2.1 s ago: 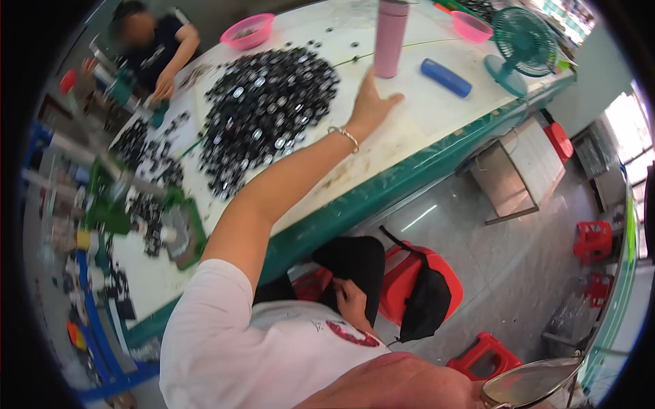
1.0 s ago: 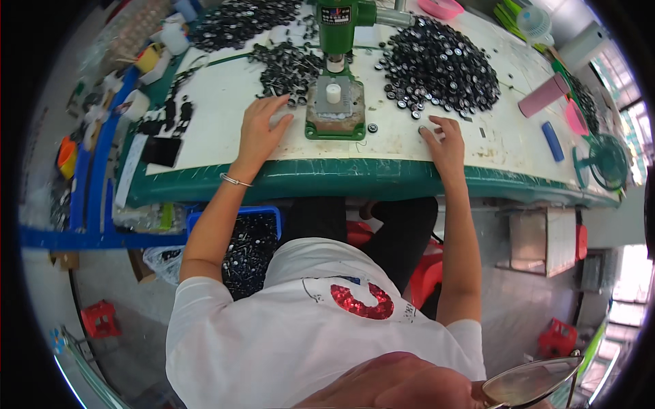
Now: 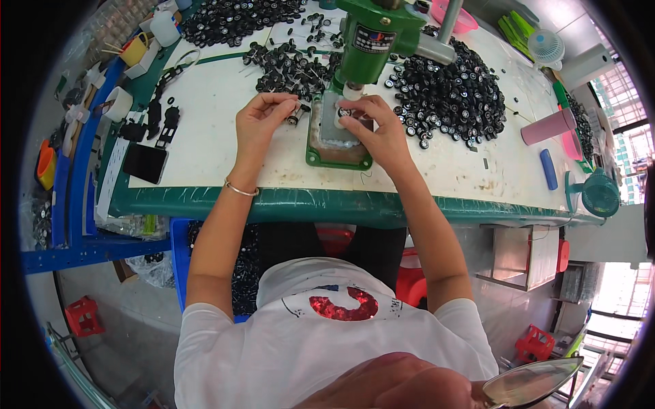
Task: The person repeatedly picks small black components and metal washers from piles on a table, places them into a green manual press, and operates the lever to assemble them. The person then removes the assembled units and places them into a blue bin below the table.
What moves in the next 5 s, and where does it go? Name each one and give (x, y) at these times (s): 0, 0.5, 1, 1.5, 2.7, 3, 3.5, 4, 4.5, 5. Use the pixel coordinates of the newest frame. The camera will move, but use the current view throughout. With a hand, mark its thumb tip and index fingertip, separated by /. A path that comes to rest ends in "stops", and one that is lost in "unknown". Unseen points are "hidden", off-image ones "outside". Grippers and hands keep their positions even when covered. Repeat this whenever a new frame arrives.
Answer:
metal press lever with red knob: (450, 20) (450, 20) (450, 20) (450, 20) (477, 12) (498, 6) outside outside (444, 16) (444, 16)
black toy wheel with axle: (297, 112) (298, 98) (297, 98) (353, 110) (346, 110) (343, 103) (336, 92) (288, 116) (276, 99) (288, 103)
black toy wheel with axle: hidden hidden hidden hidden hidden hidden hidden (303, 109) (311, 106) (316, 95)
left hand: (291, 107)/(290, 99) (297, 108)/(299, 97) (297, 108)/(299, 102) (352, 118)/(351, 110) (351, 113)/(351, 104) (349, 116)/(350, 106) (336, 95)/(337, 82) (295, 124)/(291, 112) (300, 103)/(298, 104) (318, 106)/(321, 101)
right hand: (344, 123)/(344, 109) (350, 111)/(346, 102) (344, 112)/(341, 111) (439, 60)/(427, 54) unknown

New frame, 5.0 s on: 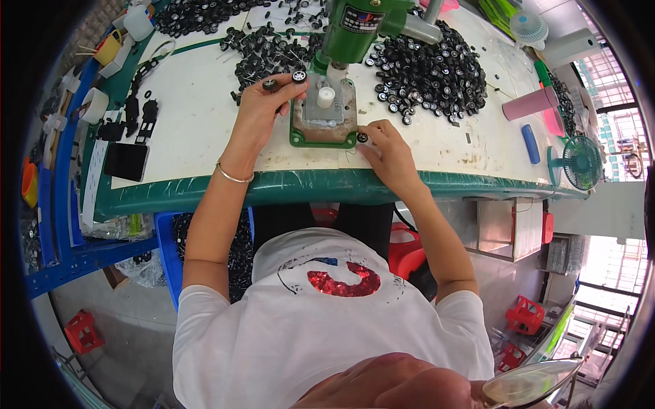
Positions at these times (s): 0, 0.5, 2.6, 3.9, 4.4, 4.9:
metal press lever with red knob: (434, 10) (434, 10) (471, 2) outside stops
black toy wheel with axle: (270, 85) (284, 81) (300, 88) (274, 93) (249, 92) (272, 87)
black toy wheel with axle: (299, 76) (315, 69) hidden hidden (267, 72) (283, 81)
black toy wheel with axle: hidden hidden hidden hidden (282, 72) (303, 72)
small black toy wheel: (362, 137) (333, 89) (327, 99) hidden hidden hidden
small black toy wheel: hidden hidden hidden hidden (392, 99) (327, 94)
left hand: (301, 86)/(304, 81) (317, 82)/(314, 76) (334, 94)/(332, 87) (285, 96)/(272, 98) (285, 86)/(284, 84) (308, 84)/(310, 78)
right hand: (363, 146)/(363, 130) (334, 102)/(336, 86) unknown

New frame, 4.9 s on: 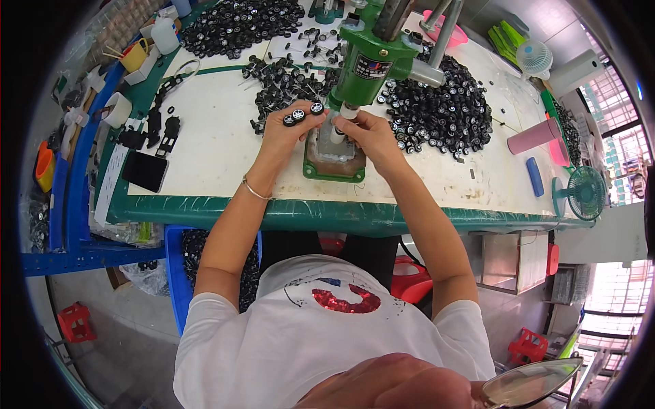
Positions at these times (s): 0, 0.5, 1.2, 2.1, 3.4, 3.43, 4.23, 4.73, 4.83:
metal press lever with red knob: (446, 31) (446, 31) (446, 30) (465, 59) (445, 35) stops
black toy wheel with axle: (289, 120) (307, 124) (320, 119) (317, 123) hidden hidden hidden hidden hidden
black toy wheel with axle: (299, 115) (320, 122) (332, 118) (330, 120) hidden hidden hidden hidden hidden
black toy wheel with axle: (317, 107) (337, 118) hidden hidden hidden hidden hidden hidden hidden
black toy wheel with axle: hidden hidden hidden hidden hidden hidden (319, 110) (334, 116) (341, 118)
bunch of assembled wheel sets: hidden hidden hidden hidden (308, 104) (308, 102) (289, 116) (308, 116) (318, 119)
small black toy wheel: hidden hidden hidden hidden (415, 149) (415, 149) (344, 122) (340, 130) (341, 131)
left hand: (321, 118)/(324, 113) (336, 128)/(333, 119) (351, 127)/(349, 117) (346, 129)/(346, 117) (305, 108)/(304, 93) (304, 109)/(303, 94) (316, 119)/(320, 103) (330, 126)/(328, 123) (337, 128)/(334, 125)
right hand: (338, 123)/(341, 128) (366, 109)/(355, 111) outside (572, 51)/(549, 79) (415, 150)/(419, 139) (413, 152)/(417, 140) (351, 128)/(350, 121) (343, 142)/(352, 111) (361, 135)/(374, 101)

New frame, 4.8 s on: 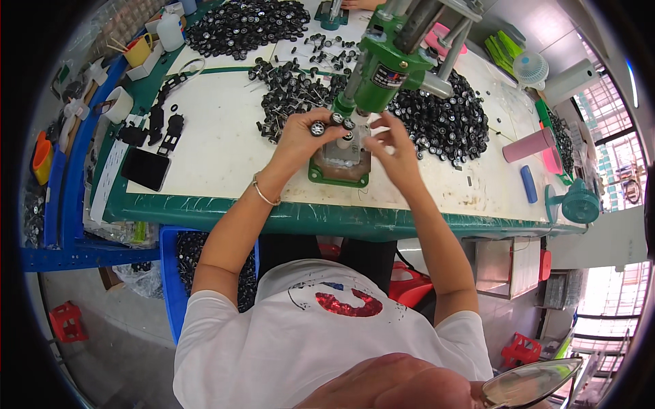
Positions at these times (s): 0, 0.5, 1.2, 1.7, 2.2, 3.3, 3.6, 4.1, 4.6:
metal press lever with red knob: (455, 46) (457, 45) (477, 65) (480, 55) (456, 44) (454, 50) stops
black toy wheel with axle: hidden hidden hidden hidden hidden (299, 139) (319, 121) (357, 122) hidden
bunch of assembled wheel sets: (325, 124) (335, 118) (332, 122) (335, 120) (248, 124) (279, 143) (288, 128) (328, 122) (330, 123)
small black toy wheel: hidden hidden hidden hidden hidden (395, 139) (345, 135) stops
left hand: (344, 133)/(340, 131) (352, 130)/(348, 126) (352, 133)/(347, 130) (353, 129)/(352, 121) (265, 112)/(265, 103) (290, 143)/(292, 138) (317, 130)/(314, 124) (353, 131)/(351, 126) (356, 130)/(354, 123)
right hand: (367, 141)/(379, 109) outside (550, 29)/(532, 50) (521, 3)/(512, 25) (470, 51)/(455, 46) (395, 140)/(395, 138) (347, 129)/(345, 128) (427, 94)/(416, 91) outside

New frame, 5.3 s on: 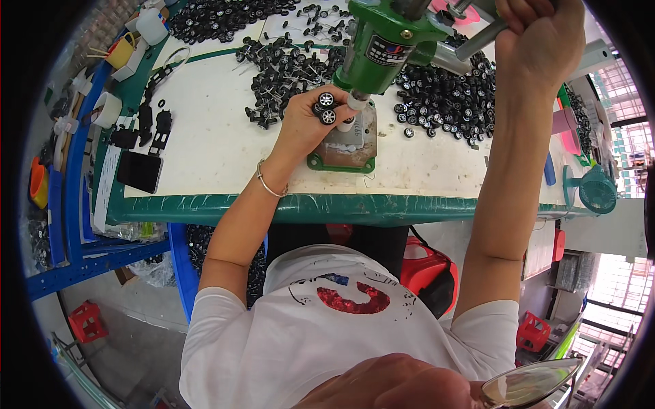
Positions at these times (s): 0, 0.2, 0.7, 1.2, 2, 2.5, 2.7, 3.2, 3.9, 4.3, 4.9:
metal press lever with red knob: (488, 34) (485, 34) (533, 58) (482, 6) (476, 11) (476, 11) (476, 11) (476, 11) (476, 11) (470, 14) (486, 36)
black toy wheel with axle: hidden hidden hidden hidden hidden hidden hidden (251, 104) (342, 103) (358, 104) hidden
bunch of assembled wheel sets: (325, 108) (325, 108) (330, 109) (297, 103) (181, 244) hidden hidden hidden hidden hidden hidden
small black toy wheel: hidden hidden hidden hidden hidden (412, 129) (406, 131) (364, 117) (349, 119) stops
left hand: (356, 111)/(352, 104) (355, 111)/(351, 104) (358, 115)/(356, 96) (293, 80)/(302, 69) (196, 259)/(191, 242) (273, 129)/(274, 116) (294, 107)/(299, 102) (272, 95)/(268, 88) (338, 116)/(337, 109) (357, 113)/(360, 103) (358, 114)/(363, 103)

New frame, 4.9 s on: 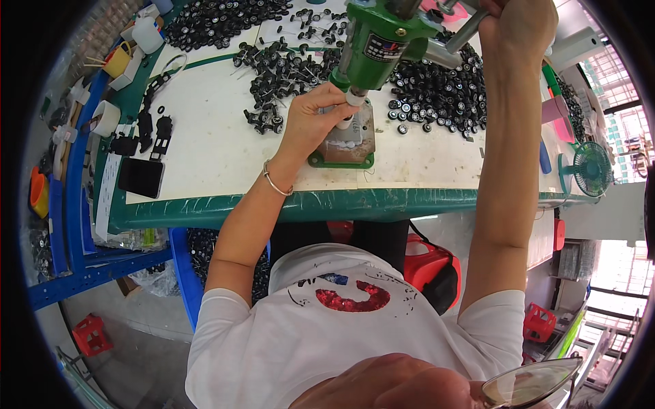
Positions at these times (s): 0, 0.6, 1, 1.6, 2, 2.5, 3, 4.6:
metal press lever with red knob: (469, 29) (505, 47) (540, 60) (504, 25) (460, 12) (457, 24) (457, 24) (470, 18)
black toy wheel with axle: hidden hidden hidden hidden (265, 116) (283, 157) (267, 141) (326, 104)
black toy wheel with axle: (280, 144) (280, 144) (280, 144) (280, 144) (280, 144) (299, 153) (296, 131) hidden
small black toy wheel: (402, 129) (402, 129) (402, 129) (402, 129) (402, 129) (402, 129) (347, 116) (348, 117)
left hand: (354, 112)/(358, 101) (350, 112)/(352, 103) (351, 112)/(346, 87) (349, 107)/(347, 88) (286, 126)/(287, 114) (291, 153)/(296, 146) (292, 141)/(291, 136) (354, 108)/(353, 104)

